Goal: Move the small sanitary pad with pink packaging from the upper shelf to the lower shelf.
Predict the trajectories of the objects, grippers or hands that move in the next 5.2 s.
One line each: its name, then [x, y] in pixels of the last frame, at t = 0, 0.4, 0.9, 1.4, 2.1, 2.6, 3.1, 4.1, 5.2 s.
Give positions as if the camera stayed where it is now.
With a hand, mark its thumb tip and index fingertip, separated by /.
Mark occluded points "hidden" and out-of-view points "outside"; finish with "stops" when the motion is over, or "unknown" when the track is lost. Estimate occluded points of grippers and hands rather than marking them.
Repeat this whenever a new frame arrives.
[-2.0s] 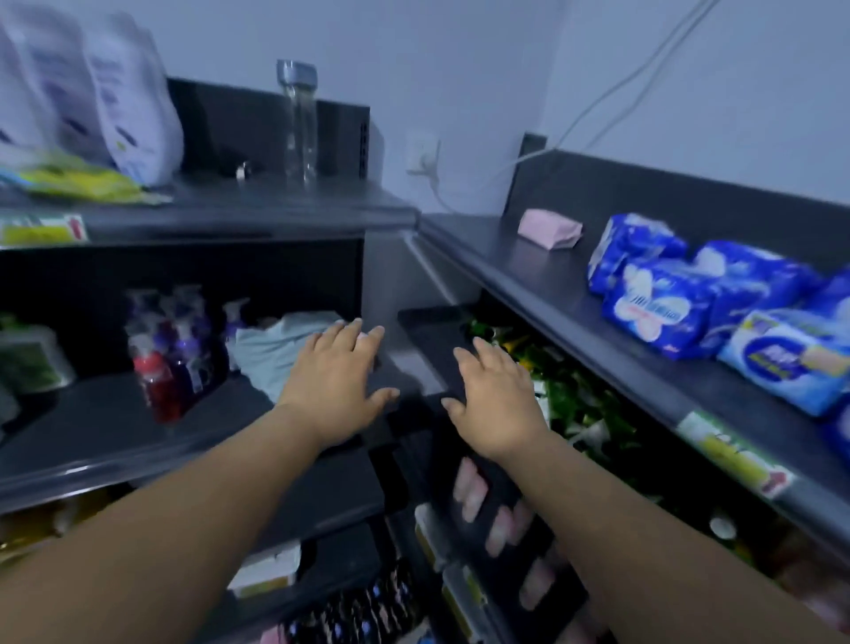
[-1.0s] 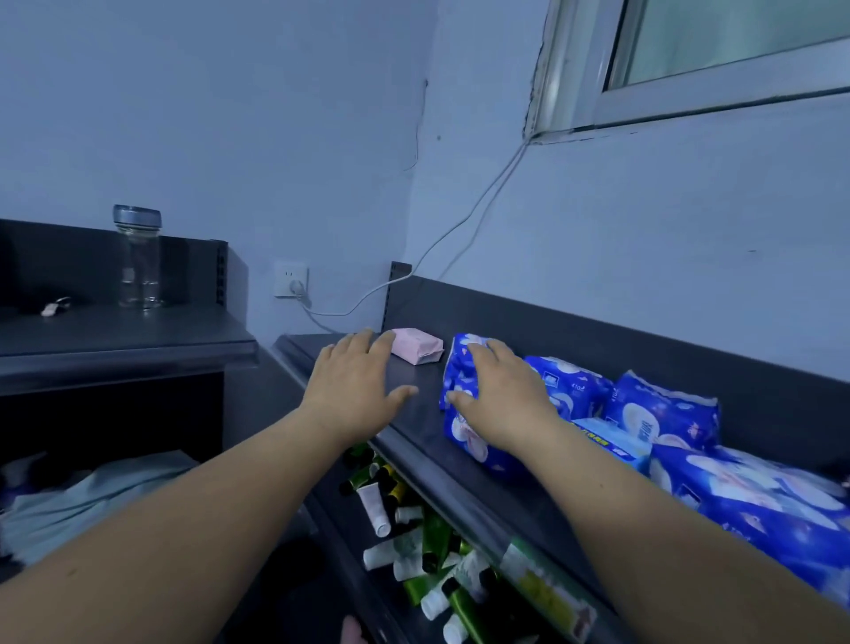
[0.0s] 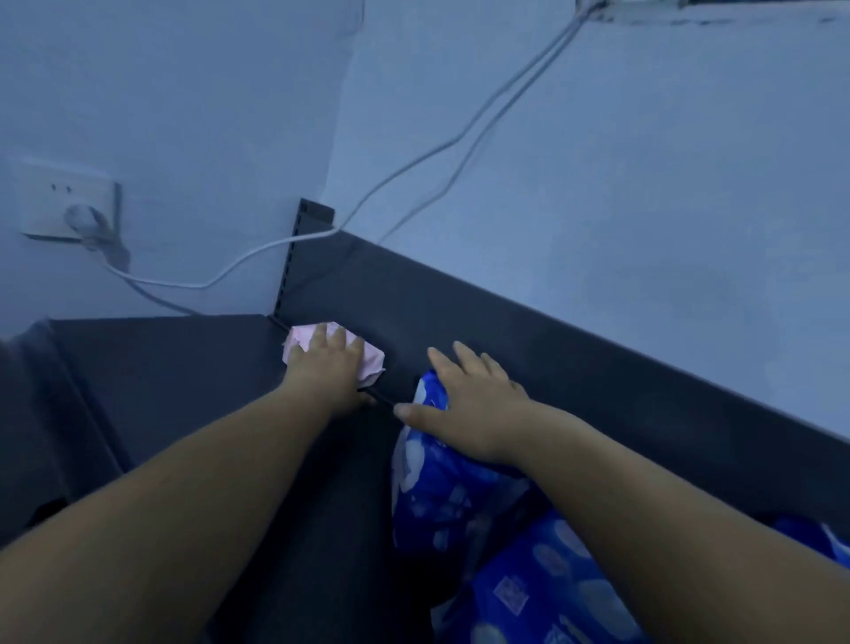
small pink sanitary pad pack: [333, 348] [336, 351] [398, 306] outside hidden hidden hidden hidden outside
left hand: [376, 395]/[355, 332] [352, 402]/[352, 403] [348, 297]/[345, 311] outside unknown
right hand: [395, 406]/[429, 343] [393, 411]/[423, 356] [439, 349]/[489, 323] outside unknown

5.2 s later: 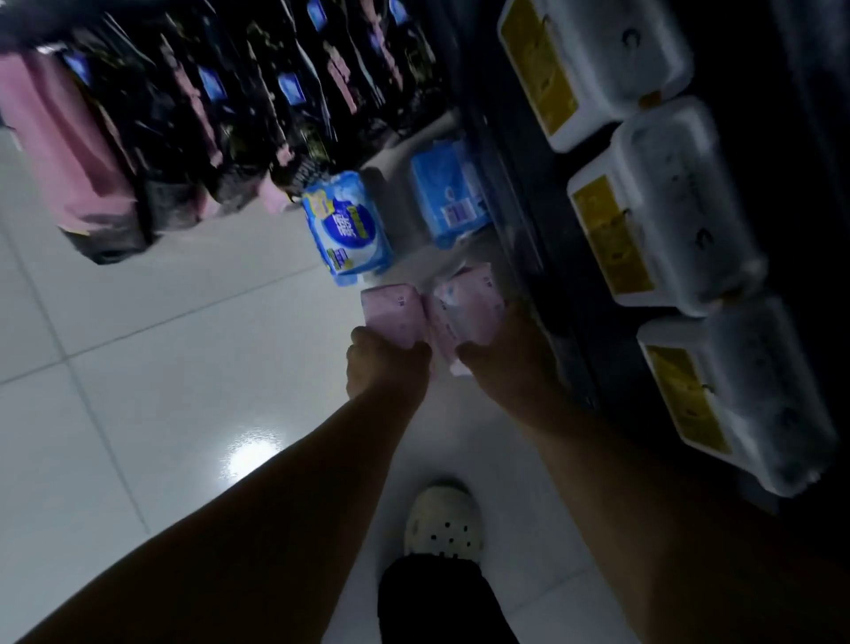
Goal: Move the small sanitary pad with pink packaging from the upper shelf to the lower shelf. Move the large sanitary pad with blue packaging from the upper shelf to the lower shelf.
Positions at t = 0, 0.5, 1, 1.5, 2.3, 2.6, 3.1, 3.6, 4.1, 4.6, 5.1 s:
small pink sanitary pad pack: [396, 317] [412, 319] [416, 330] stops
left hand: [430, 337]/[388, 337] [404, 348]/[361, 321] [220, 130]/outside unknown
right hand: [464, 348]/[502, 305] [447, 336]/[481, 305] [568, 98]/outside unknown

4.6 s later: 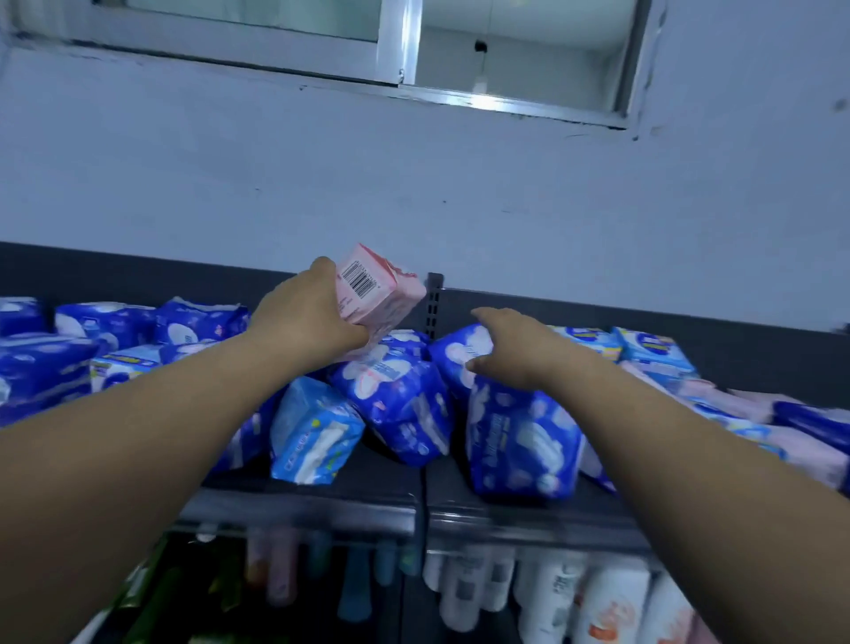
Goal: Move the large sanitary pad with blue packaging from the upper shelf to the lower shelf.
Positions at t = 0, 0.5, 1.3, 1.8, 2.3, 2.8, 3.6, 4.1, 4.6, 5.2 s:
small pink pad pack with barcode: [377, 295] [546, 298] [621, 318] [631, 320] [630, 313] [530, 283] hidden outside outside outside
small pink pad pack with barcode: hidden hidden [646, 390] [644, 390] [655, 379] [634, 286] outside outside outside outside
left hand: [363, 326]/[334, 291] [533, 333]/[503, 295] [616, 343]/[594, 311] [626, 345]/[607, 311] [626, 340]/[603, 308] [553, 300]/[498, 280] outside outside outside outside
right hand: [464, 361]/[470, 305] [626, 369]/[629, 326] [645, 425]/[643, 402] [648, 418]/[651, 398] [648, 391]/[659, 361] [616, 293]/[626, 276] outside outside outside outside

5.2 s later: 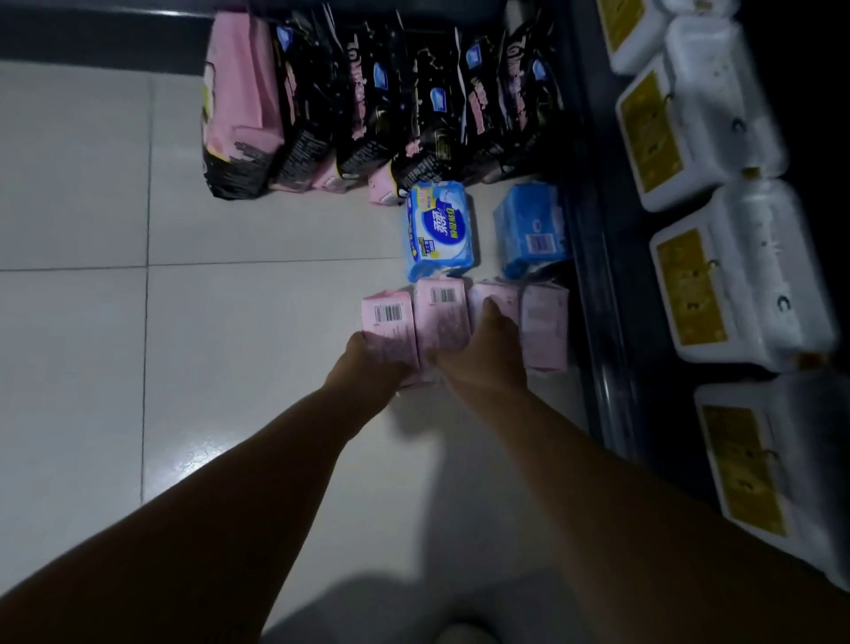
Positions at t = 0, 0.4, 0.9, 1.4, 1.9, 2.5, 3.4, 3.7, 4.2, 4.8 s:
left hand: [412, 371]/[411, 360] [371, 364]/[294, 267] unknown
right hand: [430, 347]/[480, 303] [489, 365]/[509, 336] unknown

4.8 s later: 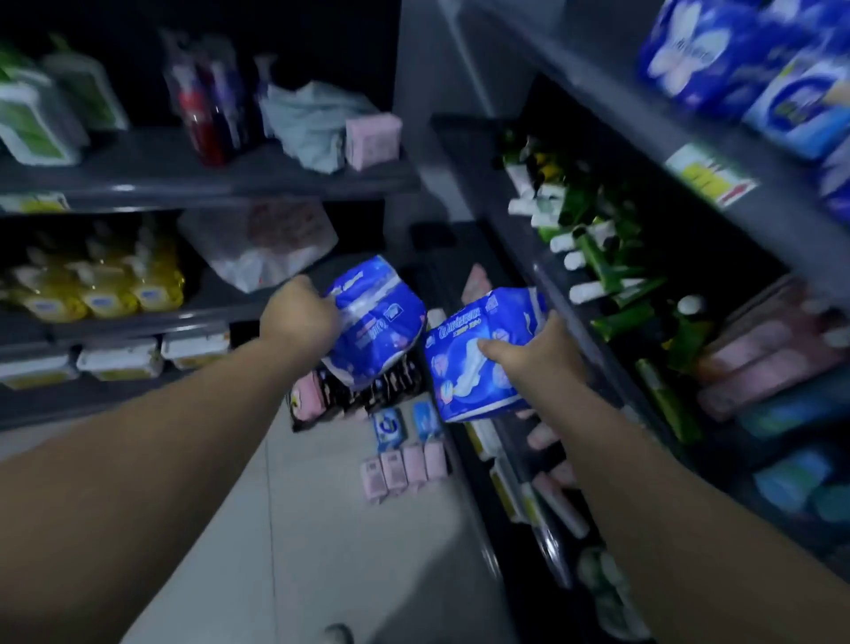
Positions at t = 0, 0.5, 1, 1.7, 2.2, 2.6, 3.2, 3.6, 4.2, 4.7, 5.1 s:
large blue sanitary pad pack: [372, 320] [402, 475] [411, 517] stops
large blue sanitary pad pack: [483, 355] [454, 485] [448, 508] stops
large blue sanitary pad pack: [704, 56] [704, 56] [704, 56] [704, 56] [704, 56] [704, 56] [704, 56] [704, 56] [744, 52] [741, 46] outside
left hand: [328, 298]/[321, 308] [375, 476]/[376, 485] [400, 536]/[407, 534] [416, 496]/[402, 470] [436, 399]/[419, 345] [512, 264]/[491, 174] [743, 14]/outside outside [797, 52]/outside [738, 20]/[734, 26] outside
right hand: [468, 335]/[533, 312] [443, 480]/[487, 458] [434, 517]/[464, 493] [440, 482]/[454, 464] [465, 393]/[478, 360] [541, 279]/[561, 232] [815, 67]/outside outside outside outside outside

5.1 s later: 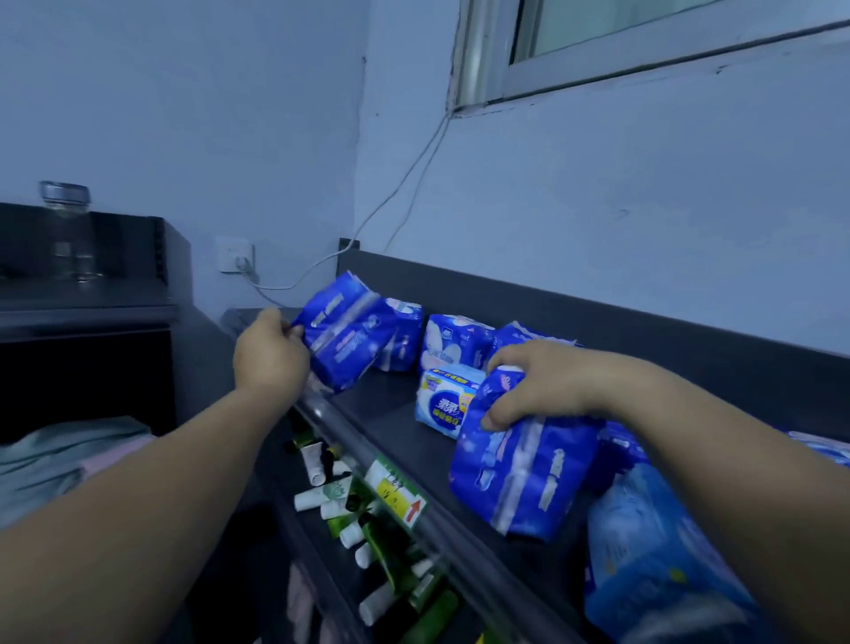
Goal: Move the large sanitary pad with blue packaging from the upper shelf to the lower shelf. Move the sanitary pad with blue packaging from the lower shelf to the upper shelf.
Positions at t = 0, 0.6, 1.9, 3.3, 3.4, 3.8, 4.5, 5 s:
large blue sanitary pad pack: [343, 331] outside outside outside outside hidden hidden hidden
large blue sanitary pad pack: [523, 455] [34, 532] outside outside outside hidden hidden hidden
left hand: [291, 326]/[287, 339] outside outside outside outside outside [66, 515]/[61, 388] [272, 364]/[251, 290]
right hand: [480, 428]/[479, 380] [181, 407]/[187, 443] outside outside outside outside [143, 503]/[195, 410] [352, 374]/[384, 328]

